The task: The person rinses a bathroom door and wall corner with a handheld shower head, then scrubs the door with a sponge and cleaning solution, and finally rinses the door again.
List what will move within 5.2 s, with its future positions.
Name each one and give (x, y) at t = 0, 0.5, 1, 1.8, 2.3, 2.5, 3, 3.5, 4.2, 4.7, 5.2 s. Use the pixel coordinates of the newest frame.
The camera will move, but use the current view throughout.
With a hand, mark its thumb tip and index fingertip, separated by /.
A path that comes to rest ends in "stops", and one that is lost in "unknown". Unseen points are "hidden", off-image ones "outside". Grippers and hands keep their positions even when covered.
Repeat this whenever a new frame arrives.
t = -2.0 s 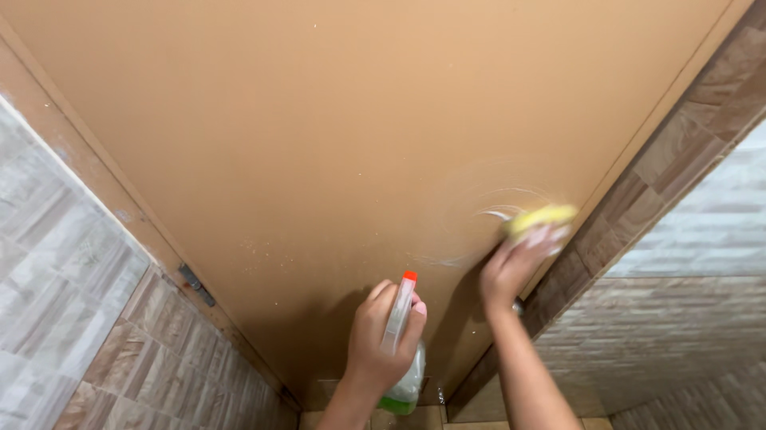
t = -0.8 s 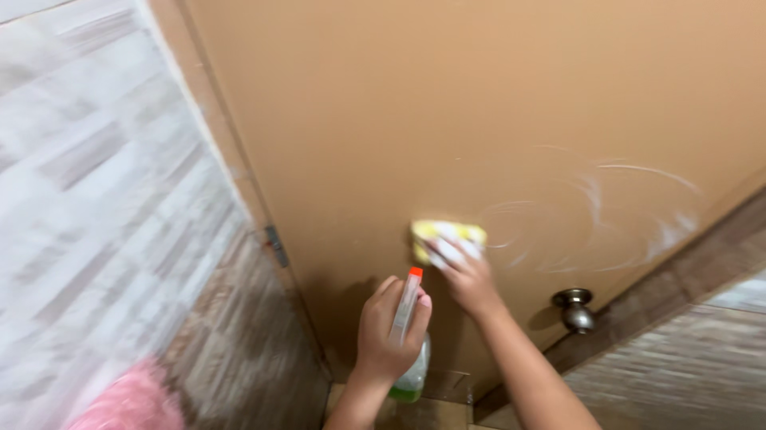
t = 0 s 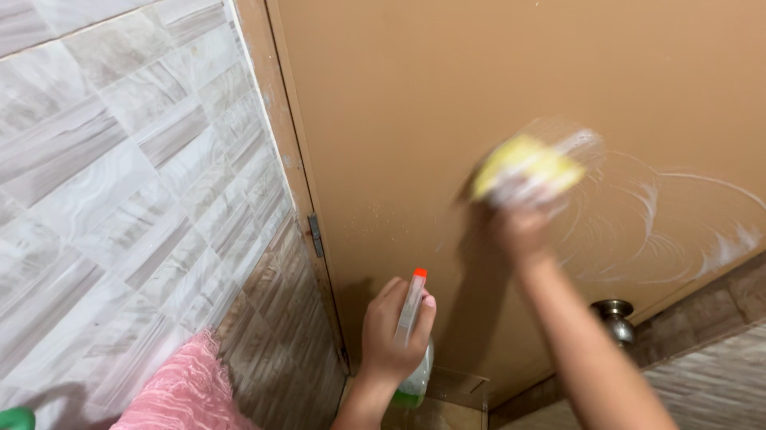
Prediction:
yellow sponge: (527, 171) (462, 211) (391, 249) (508, 198) (453, 201) (376, 190) (398, 200) (395, 240) (445, 305) (465, 298) (486, 290)
clear spray bottle with orange nozzle and green liquid: (414, 354) (403, 362) (386, 361) (349, 370) (344, 381) (351, 374) (361, 371) (374, 369) (396, 369) (417, 365) (450, 365)
left hand: (428, 298)/(423, 301) (417, 305)/(415, 309) (396, 314)/(394, 316) (364, 317)/(361, 321) (353, 322)/(350, 329) (360, 319)/(357, 326) (370, 326)/(368, 333) (382, 327)/(377, 331) (404, 330)/(401, 334) (426, 327)/(425, 332) (462, 333)/(460, 337)
right hand: (494, 225)/(484, 204) (452, 238)/(440, 221) (393, 274)/(379, 262) (482, 218)/(486, 197) (433, 227)/(424, 209) (374, 217)/(363, 192) (390, 229)/(377, 207) (393, 269)/(378, 246) (445, 325)/(428, 307) (463, 314)/(444, 296) (481, 301)/(481, 284)

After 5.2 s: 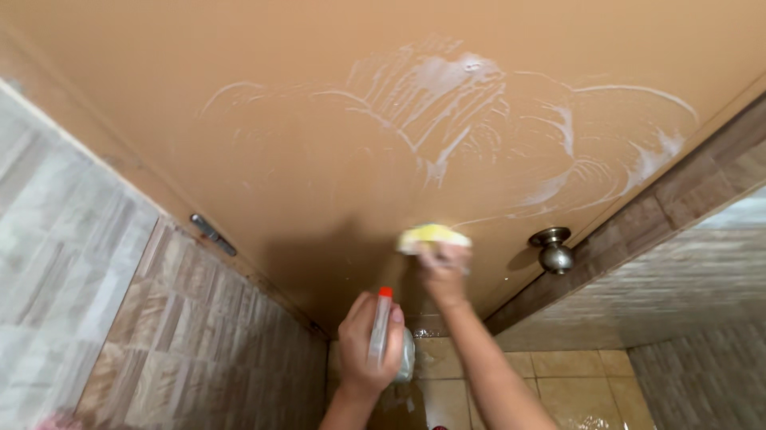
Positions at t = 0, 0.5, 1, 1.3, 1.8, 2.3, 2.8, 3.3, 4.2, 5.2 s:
yellow sponge: (433, 239) (594, 220) (517, 250) (507, 253) (524, 256) (507, 247) (471, 235) (401, 259) (305, 268) (386, 239)
clear spray bottle with orange nozzle and green liquid: (388, 346) (400, 345) (404, 343) (402, 347) (399, 348) (395, 353) (385, 352) (331, 384) (287, 397) (294, 377)
left hand: (394, 309)/(394, 312) (406, 309)/(408, 313) (410, 313)/(411, 316) (409, 314)/(411, 315) (404, 319)/(405, 321) (400, 325)/(401, 327) (388, 322)/(389, 327) (333, 354)/(334, 354) (283, 369)/(286, 368) (291, 346)/(294, 349)
right hand: (432, 251)/(426, 235) (564, 217)/(601, 215) (527, 249)/(546, 258) (509, 254)/(534, 261) (508, 257)/(532, 259) (505, 252)/(532, 246) (468, 241)/(504, 225) (401, 276)/(388, 270) (309, 286)/(291, 274) (388, 260)/(369, 252)

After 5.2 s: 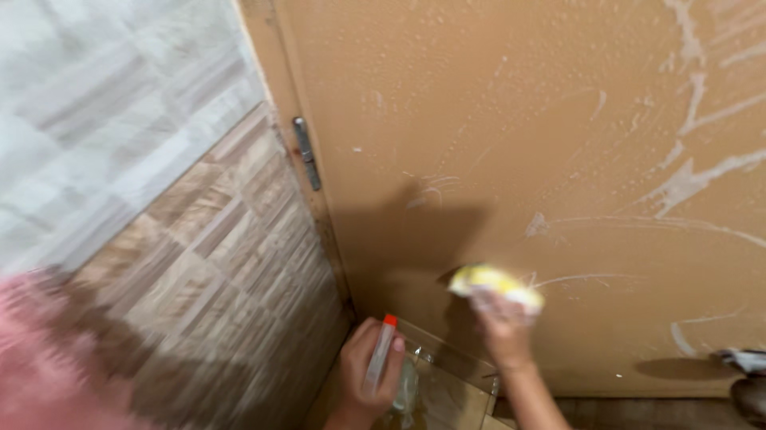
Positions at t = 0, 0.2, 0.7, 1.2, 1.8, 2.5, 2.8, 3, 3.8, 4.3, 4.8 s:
yellow sponge: (496, 285) (562, 257) (592, 244) (662, 202) outside outside outside (534, 99) outside outside outside
clear spray bottle with orange nozzle and green liquid: (388, 367) (394, 363) (409, 352) (450, 342) (625, 357) (524, 347) (470, 349) (438, 338) (387, 313) (389, 305) (401, 302)
left hand: (399, 334)/(398, 339) (407, 331)/(407, 336) (427, 304)/(425, 302) (487, 287)/(475, 295) (761, 280)/(686, 292) (613, 273)/(560, 295) (532, 269)/(494, 289) (492, 256)/(466, 274) (418, 241)/(405, 253) (419, 232)/(404, 246) (433, 237)/(419, 250)
right hand: (484, 305)/(474, 288) (535, 277)/(544, 256) (552, 260)/(561, 247) (612, 231)/(631, 212) outside outside outside (497, 136)/(498, 109) outside (478, 26)/outside (751, 111)/outside

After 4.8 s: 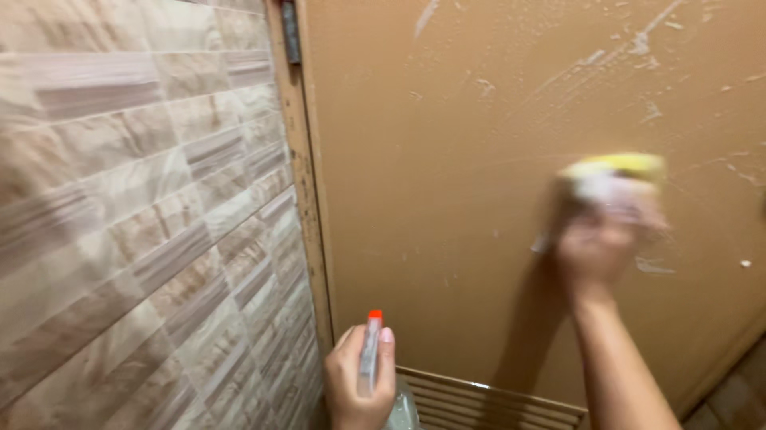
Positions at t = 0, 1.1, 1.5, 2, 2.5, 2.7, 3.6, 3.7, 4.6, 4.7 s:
yellow sponge: (614, 177) (699, 264) (753, 252) (680, 300) (633, 331) (764, 247) (610, 321) (626, 264) (540, 265) (537, 257)
clear spray bottle with orange nozzle and green liquid: (378, 382) (438, 391) (476, 418) outside outside outside outside outside (513, 354) (514, 358)
left hand: (385, 326)/(380, 340) (450, 349)/(445, 348) (488, 365)/(482, 365) (531, 381)/(526, 383) (532, 396)/(527, 397) (519, 399)/(514, 399) (489, 393)/(484, 392) (487, 390)/(483, 391) (582, 328)/(523, 270) (581, 360)/(526, 267)
right hand: (523, 214)/(523, 185) (656, 289)/(675, 270) (710, 282)/(736, 263) (664, 323)/(673, 307) (616, 346)/(630, 334) (719, 271)/(749, 258) (601, 342)/(596, 328) (599, 284)/(618, 272) (502, 323)/(539, 274) (512, 320)/(544, 283)

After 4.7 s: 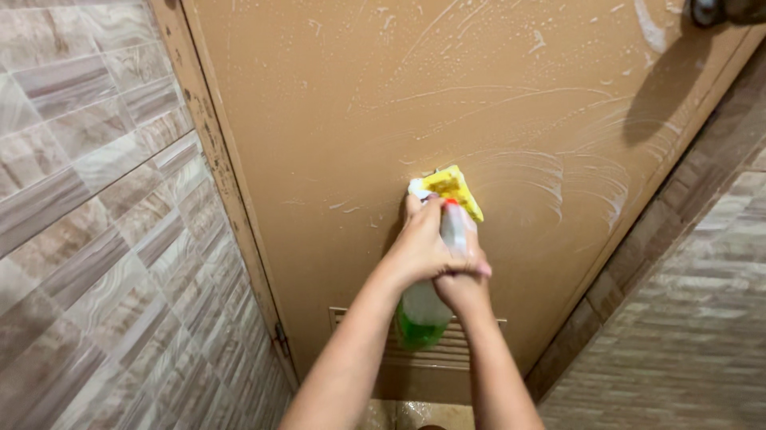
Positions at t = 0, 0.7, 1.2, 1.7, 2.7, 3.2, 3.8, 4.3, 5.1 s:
yellow sponge: (446, 190) (350, 204) (323, 226) (279, 253) (356, 161) (484, 222) (580, 226) (586, 191) (575, 232)
clear spray bottle with orange nozzle and green liquid: (433, 282) (470, 329) (404, 353) (371, 366) (438, 341) (481, 353) (578, 403) (576, 402) (559, 399)
left hand: (483, 273)/(441, 201) (388, 223)/(347, 205) (347, 238)/(322, 231) (292, 258)/(259, 257) (382, 189)/(375, 175) (473, 243)/(499, 230) (570, 249)/(590, 234) (574, 218)/(596, 197) (568, 253)/(578, 244)
right hand: (430, 249)/(456, 213) (467, 289)/(467, 290) (392, 318)/(393, 316) (352, 340)/(355, 328) (432, 311)/(434, 303) (476, 320)/(477, 315) (575, 369)/(580, 363) (574, 374)/(577, 370) (558, 368)/(563, 364)

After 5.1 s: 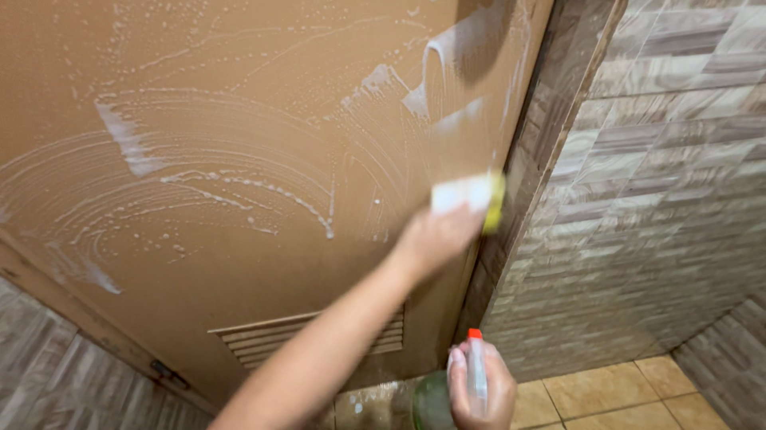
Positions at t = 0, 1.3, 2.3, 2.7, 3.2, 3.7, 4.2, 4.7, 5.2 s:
yellow sponge: (469, 199) (343, 238) (136, 283) (197, 228) (119, 293) (287, 265) (210, 301) (194, 331) (204, 329)
clear spray bottle with orange nozzle and green liquid: (462, 386) (412, 391) (268, 394) (287, 383) (280, 397) (286, 397) (286, 401) (295, 405) (287, 408)
left hand: (465, 223)/(474, 211) (342, 263)/(344, 249) (172, 282)/(143, 276) (206, 250)/(198, 238) (162, 304)/(116, 302) (278, 279)/(262, 268) (223, 309)/(194, 306) (215, 324)/(189, 334) (217, 332)/(189, 339)
right hand: (460, 353)/(464, 348) (408, 355)/(410, 349) (262, 362)/(263, 354) (281, 353)/(283, 345) (276, 365)/(276, 363) (281, 363)/(283, 359) (287, 368)/(288, 359) (295, 365)/(295, 361) (294, 365)/(292, 363)

